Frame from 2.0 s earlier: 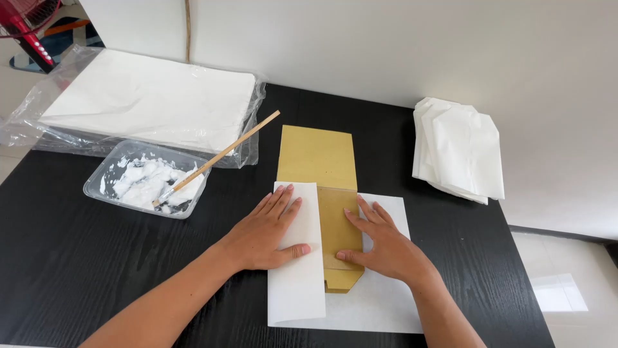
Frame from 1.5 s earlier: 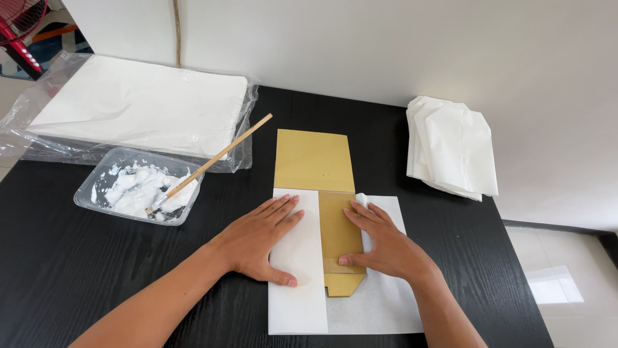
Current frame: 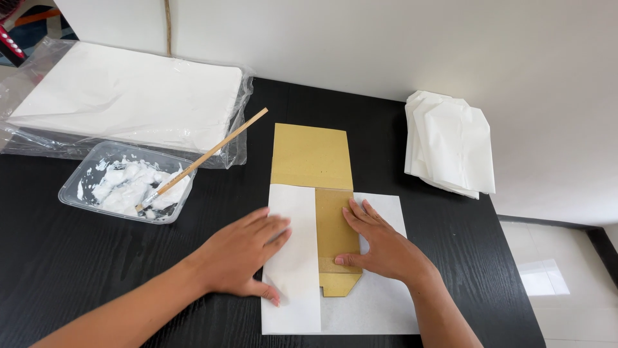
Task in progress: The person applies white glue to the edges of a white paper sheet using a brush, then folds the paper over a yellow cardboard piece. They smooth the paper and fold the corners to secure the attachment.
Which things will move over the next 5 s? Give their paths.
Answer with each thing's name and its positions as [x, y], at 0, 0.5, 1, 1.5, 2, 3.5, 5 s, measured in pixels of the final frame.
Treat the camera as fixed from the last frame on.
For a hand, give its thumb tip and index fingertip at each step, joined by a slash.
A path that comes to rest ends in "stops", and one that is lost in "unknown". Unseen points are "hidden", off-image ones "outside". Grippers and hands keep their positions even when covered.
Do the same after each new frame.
left hand: [281, 306]/[288, 232] outside/[289, 238] [275, 249]/[280, 222] [278, 254]/[277, 209] [306, 238]/[291, 195] [306, 295]/[316, 213] [301, 294]/[317, 212]
right hand: [336, 260]/[345, 207] [336, 262]/[346, 209] [333, 265]/[345, 212] [335, 264]/[344, 213] [330, 265]/[342, 214] [348, 246]/[358, 193] outside/[253, 309]

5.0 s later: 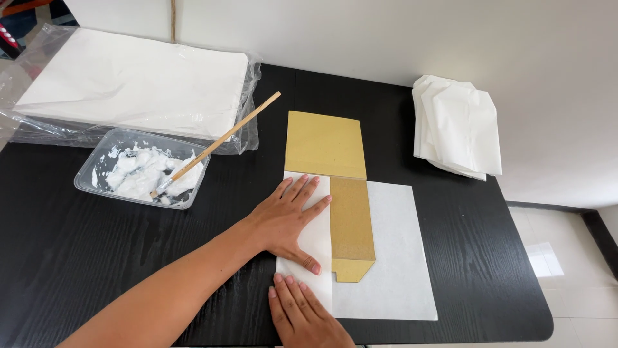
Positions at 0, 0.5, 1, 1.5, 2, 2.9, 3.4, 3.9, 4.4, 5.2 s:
white paper sheet: [327, 249] [327, 246] [326, 245] [327, 246] [329, 248] [382, 249] [385, 253] [376, 257] [376, 248] [327, 247]
folded white paper bag: [466, 130] [466, 130] [466, 130] [466, 130] [466, 130] [487, 105] [472, 112] stops
left hand: [319, 274]/[330, 196] [319, 278]/[330, 195] [314, 252]/[320, 191] [319, 259]/[324, 191] [324, 279]/[321, 195] [311, 277]/[332, 189] [315, 282]/[330, 187] [322, 255]/[325, 188] [327, 251]/[320, 193] [331, 239]/[319, 185]
right hand: [266, 338]/[272, 290] [272, 344]/[257, 331] [285, 344]/[271, 276] [282, 347]/[265, 286] [424, 195]/[466, 151] [439, 112]/[453, 105] [389, 200]/[400, 178] [397, 196]/[406, 191] [393, 195]/[390, 203] [350, 191]/[344, 198]

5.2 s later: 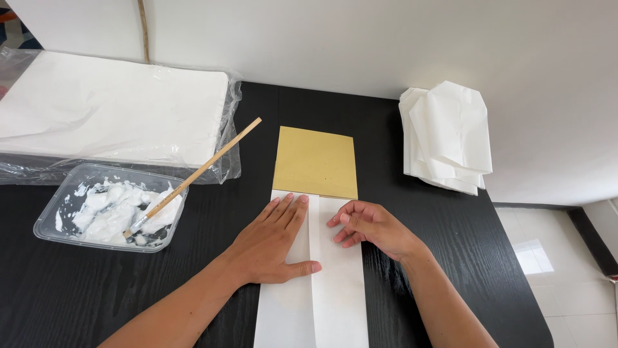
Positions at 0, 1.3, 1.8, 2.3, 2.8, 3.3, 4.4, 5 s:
white paper sheet: [319, 276] [315, 265] [314, 265] [312, 265] [311, 261] [313, 264] [309, 259] [306, 261]
left hand: [322, 270]/[308, 209] [314, 271]/[318, 219] [317, 280]/[312, 213] [317, 276]/[318, 218] [316, 270]/[318, 216] [316, 269]/[318, 216] [313, 271]/[306, 214] [305, 241]/[306, 208]
right hand: [340, 215]/[335, 222] [353, 260]/[349, 229] [350, 280]/[348, 246] [346, 303]/[347, 263] outside/[353, 327] [370, 340]/[388, 336] [346, 267]/[349, 203] outside/[349, 301]

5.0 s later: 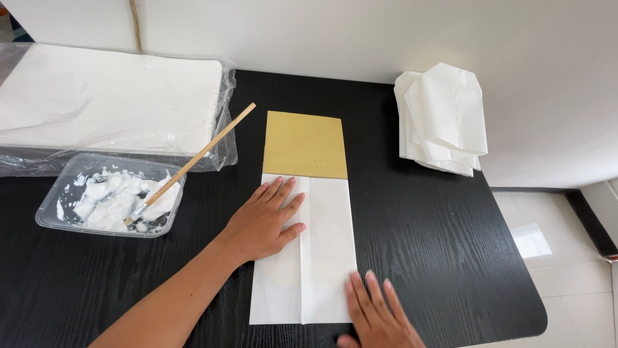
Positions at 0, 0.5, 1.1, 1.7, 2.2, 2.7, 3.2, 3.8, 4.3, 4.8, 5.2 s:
white paper sheet: [304, 246] [303, 259] [291, 276] [288, 287] [292, 284] [295, 276] [283, 223] [296, 223] [230, 232] stops
wooden-handled glue brush: [191, 162] [191, 162] [191, 162] [191, 162] [191, 162] [191, 162] [191, 154] [146, 137] [153, 141] [138, 143] [136, 133]
left hand: [303, 226]/[303, 194] [300, 242]/[296, 205] [277, 235]/[275, 201] [331, 253]/[290, 199] [317, 244]/[295, 209] [336, 245]/[329, 223] [336, 234]/[337, 231] [343, 222]/[348, 230] outside/[20, 152] [18, 142]/[51, 171] [17, 143]/[48, 172]
right hand: [341, 330]/[348, 283] [327, 319]/[344, 269] outside/[298, 323] outside/[357, 298] [400, 326]/[450, 302] [316, 158]/[314, 153] [198, 118]/[202, 126] [119, 134]/[120, 134] [135, 138]/[138, 140] [126, 129]/[130, 134] [133, 108]/[138, 114]

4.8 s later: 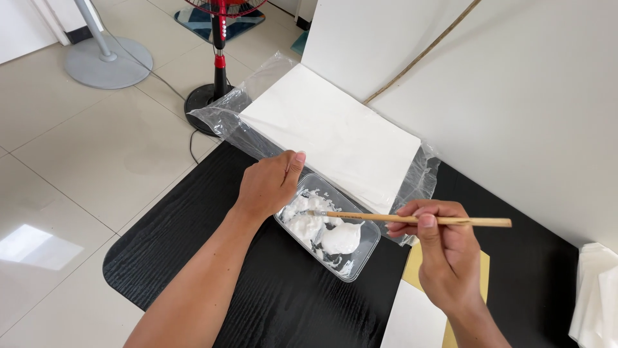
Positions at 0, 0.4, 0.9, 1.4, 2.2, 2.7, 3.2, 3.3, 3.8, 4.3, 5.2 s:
white paper sheet: [417, 321] [417, 321] [417, 321] outside outside outside stops
wooden-handled glue brush: [404, 218] [412, 213] outside outside outside outside outside outside outside stops
left hand: [301, 157]/[292, 179] [299, 157]/[291, 179] [369, 240]/[370, 243] outside/[500, 343] outside outside outside outside [548, 337]/[543, 343] outside/[545, 346] outside
right hand: [424, 217]/[415, 216] [446, 209]/[435, 209] outside outside outside outside outside outside outside outside outside

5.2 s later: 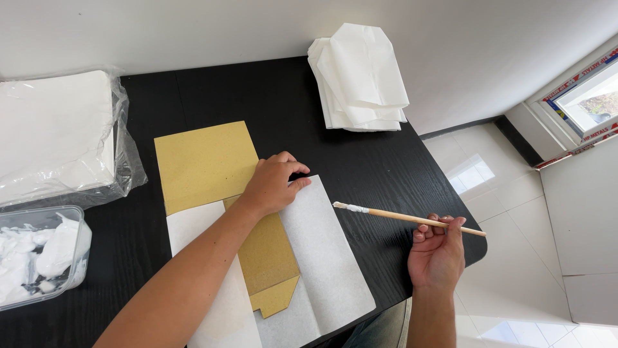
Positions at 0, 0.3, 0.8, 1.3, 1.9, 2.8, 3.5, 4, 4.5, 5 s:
wooden-handled glue brush: [408, 218] [410, 219] [411, 218] [422, 200] [403, 171] [411, 173] [414, 176] [413, 176] [420, 178] [415, 180]
left hand: [309, 179]/[309, 173] [315, 188]/[309, 182] [320, 210]/[306, 183] [306, 182]/[312, 173] [310, 178]/[313, 179] [311, 175]/[313, 177] stops
right hand: [463, 217]/[443, 222] [463, 218]/[444, 223] [464, 220]/[446, 224] [476, 204]/[457, 206] [444, 157]/[434, 160] [450, 163]/[443, 164] [450, 165]/[443, 165] [447, 166]/[440, 166] [453, 168]/[445, 168] [446, 168]/[440, 169]

